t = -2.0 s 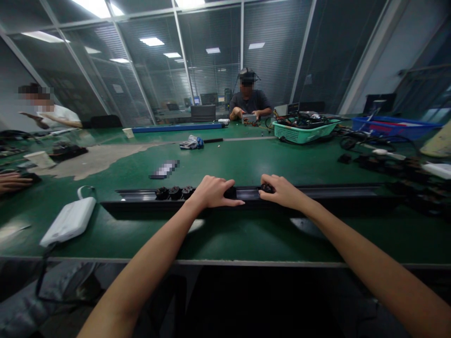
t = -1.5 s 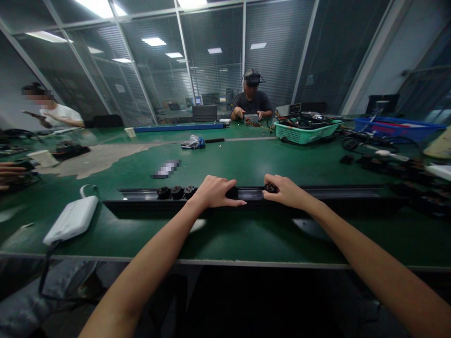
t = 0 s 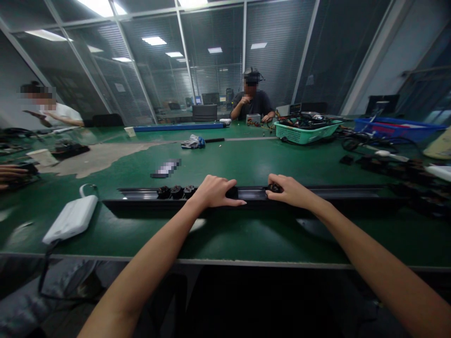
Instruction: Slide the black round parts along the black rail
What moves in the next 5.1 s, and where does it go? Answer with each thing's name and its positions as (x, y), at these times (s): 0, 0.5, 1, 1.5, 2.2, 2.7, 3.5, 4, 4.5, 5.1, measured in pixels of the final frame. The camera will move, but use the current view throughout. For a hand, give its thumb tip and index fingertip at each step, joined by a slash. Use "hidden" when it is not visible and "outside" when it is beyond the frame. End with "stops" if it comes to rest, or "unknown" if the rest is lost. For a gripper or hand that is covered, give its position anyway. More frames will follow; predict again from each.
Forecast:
black round part: (276, 188) (277, 187) (278, 188) (281, 188) (283, 188) (285, 188) (287, 188) (288, 187) stops
right hand: (268, 193)/(272, 189) (270, 193)/(274, 189) (271, 194)/(275, 191) (272, 193)/(277, 190) (275, 193)/(279, 190) (277, 193)/(281, 190) (279, 192)/(282, 190) (280, 193)/(283, 190) (280, 193)/(284, 190) (283, 193)/(287, 190)

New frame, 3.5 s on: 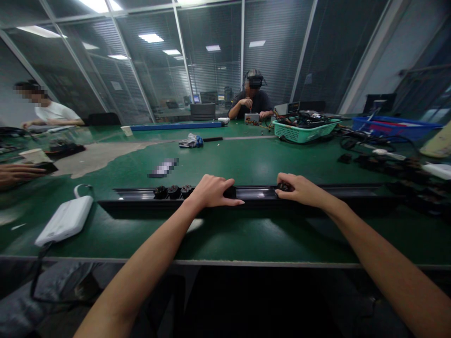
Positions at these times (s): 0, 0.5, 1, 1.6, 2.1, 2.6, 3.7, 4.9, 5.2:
black round part: (285, 187) (286, 186) (287, 186) (289, 186) (291, 186) (292, 186) (294, 186) stops
right hand: (277, 192)/(281, 189) (279, 192)/(282, 189) (279, 192)/(283, 189) (282, 192)/(286, 189) (283, 192)/(287, 189) (284, 193)/(289, 189) (286, 193)/(291, 189) stops

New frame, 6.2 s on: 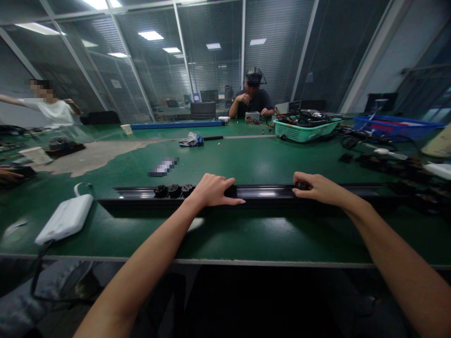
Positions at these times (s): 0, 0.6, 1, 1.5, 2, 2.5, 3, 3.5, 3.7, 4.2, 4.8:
black round part: (303, 186) (304, 185) (304, 186) (305, 186) (306, 186) (308, 186) (309, 185) (310, 185) stops

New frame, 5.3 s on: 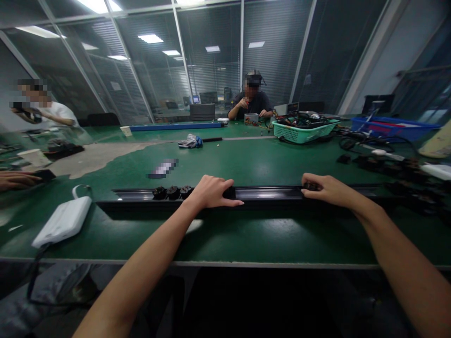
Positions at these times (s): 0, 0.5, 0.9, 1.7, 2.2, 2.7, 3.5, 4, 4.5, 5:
black round part: (312, 187) (311, 185) (312, 187) (316, 186) (316, 186) (317, 187) (319, 187) (320, 187) stops
right hand: (302, 192)/(306, 190) (301, 190)/(306, 188) (302, 190)/(307, 189) (306, 190)/(311, 188) (306, 190)/(312, 188) (306, 190)/(311, 189) (307, 190)/(313, 190) (308, 190)/(313, 190) (309, 190)/(314, 190) (311, 190)/(317, 189)

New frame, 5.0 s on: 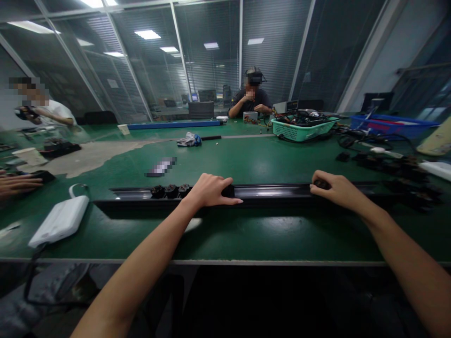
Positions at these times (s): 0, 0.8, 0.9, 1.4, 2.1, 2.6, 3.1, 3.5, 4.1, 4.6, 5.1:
black round part: (322, 184) (323, 184) (323, 184) (325, 185) (326, 184) (329, 184) (329, 184) (329, 184) (332, 184) stops
right hand: (310, 188)/(316, 188) (311, 188)/(316, 187) (311, 188)/(316, 187) (312, 188)/(317, 186) (314, 187)/(319, 186) (315, 188)/(321, 186) (316, 187)/(322, 185) (317, 187)/(322, 186) (319, 187)/(324, 186) stops

